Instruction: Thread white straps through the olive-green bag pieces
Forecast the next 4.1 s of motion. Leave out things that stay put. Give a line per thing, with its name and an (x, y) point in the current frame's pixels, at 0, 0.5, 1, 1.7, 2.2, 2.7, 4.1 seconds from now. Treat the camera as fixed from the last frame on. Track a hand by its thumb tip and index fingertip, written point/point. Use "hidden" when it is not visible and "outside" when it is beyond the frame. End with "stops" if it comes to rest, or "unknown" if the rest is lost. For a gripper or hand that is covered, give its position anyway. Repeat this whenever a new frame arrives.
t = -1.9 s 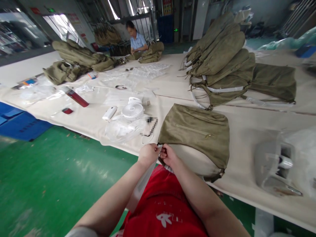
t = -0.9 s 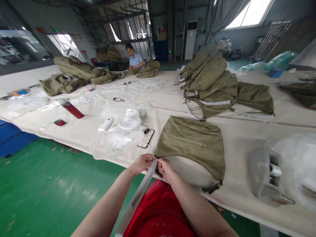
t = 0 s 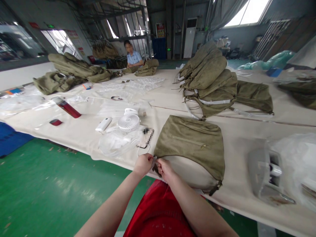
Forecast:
long white strap: (154, 161) (143, 178) (146, 183) (157, 163) (154, 172) (136, 200) (154, 165)
left hand: (151, 159)/(153, 160) (153, 158)/(154, 161) (157, 162)/(156, 167) (160, 165)/(156, 172) (158, 171)/(155, 179) (157, 176)/(157, 182) (151, 166)/(151, 172)
right hand: (157, 161)/(159, 164) (157, 159)/(157, 162) (157, 158)/(159, 161) (158, 162)/(161, 165) (156, 168)/(158, 171) (157, 167)/(158, 170) (288, 208)/(285, 211)

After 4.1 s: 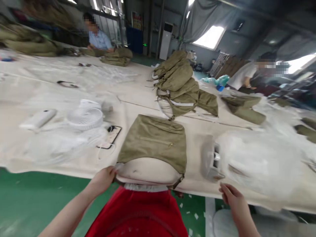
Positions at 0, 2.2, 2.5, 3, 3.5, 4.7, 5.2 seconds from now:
long white strap: (118, 169) (92, 215) (88, 229) (117, 180) (116, 181) outside outside
left hand: (113, 170)/(113, 177) (113, 181)/(110, 188) (111, 187)/(109, 190) (111, 191)/(113, 194) (109, 191)/(111, 197) (93, 194)/(110, 210) (84, 211)/(102, 227)
right hand: (220, 182)/(218, 184) (112, 186)/(113, 189) (110, 189)/(111, 192) (118, 176)/(120, 189) (110, 187)/(114, 194) (112, 177)/(113, 182) (116, 173)/(123, 179)

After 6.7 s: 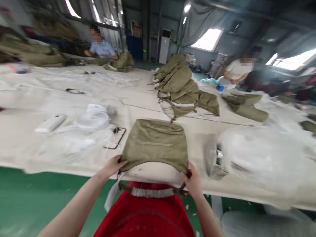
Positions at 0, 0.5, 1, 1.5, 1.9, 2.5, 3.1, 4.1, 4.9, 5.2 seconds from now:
olive-green zippered bag: (157, 145) (155, 155) (153, 155) (148, 154) (147, 154) (149, 151) stops
small white wrapping piece: hidden hidden hidden (102, 153) (136, 171) (155, 162) (154, 165) (157, 158) stops
left hand: (127, 162)/(124, 164) (113, 170)/(110, 174) (67, 151)/(65, 150) (99, 153)/(98, 156) (137, 168)/(137, 171) (155, 161)/(154, 166) (155, 163)/(155, 167) (157, 158)/(159, 164) (154, 158)/(156, 159) (152, 163)/(157, 157)

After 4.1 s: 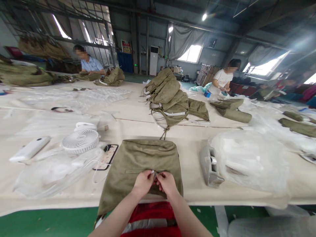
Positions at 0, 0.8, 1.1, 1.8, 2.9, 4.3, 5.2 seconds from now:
left hand: (154, 174)/(156, 180) (151, 174)/(153, 175) (149, 180)/(154, 173) (151, 176)/(153, 179) (152, 175)/(152, 176) (149, 177)/(153, 177) (145, 179)/(147, 171)
right hand: (156, 173)/(156, 179) (154, 172)/(155, 180) (154, 173)/(155, 179) (167, 173)/(165, 179) (223, 183)/(223, 187) (154, 179)/(152, 182) (150, 176)/(150, 180)

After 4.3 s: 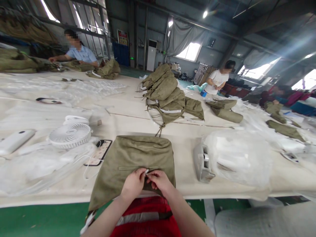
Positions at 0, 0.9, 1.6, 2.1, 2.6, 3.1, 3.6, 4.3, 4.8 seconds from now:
small white wrapping piece: (147, 172) (142, 171) (143, 171) (145, 176) (150, 171) (154, 166) hidden hidden hidden
left hand: (143, 173)/(147, 173) (139, 175)/(141, 168) (137, 178)/(142, 172) (140, 167)/(143, 166) (148, 166)/(150, 167) (149, 166)/(149, 167) (150, 161)/(154, 155) (136, 174)/(131, 155) (134, 174)/(131, 156)
right hand: (148, 175)/(146, 178) (144, 173)/(144, 176) (143, 171)/(144, 179) (145, 176)/(146, 181) (148, 169)/(149, 172) (158, 165)/(154, 168) (160, 163)/(158, 168) (146, 168)/(149, 157) (148, 166)/(149, 156)

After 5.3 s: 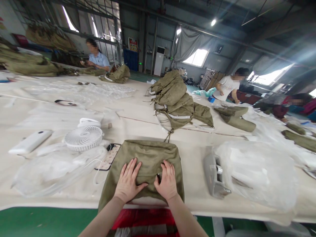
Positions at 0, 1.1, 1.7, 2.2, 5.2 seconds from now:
olive-green zippered bag: (146, 169) (146, 169) (144, 164) (165, 165) (148, 161)
long white strap: hidden hidden (104, 212) (201, 215) hidden
left hand: (144, 182)/(141, 163) (143, 181)/(140, 165) (136, 164)/(138, 144) (167, 184)/(170, 179) unknown
right hand: (159, 177)/(161, 165) (157, 188)/(157, 181) (167, 188)/(168, 176) unknown

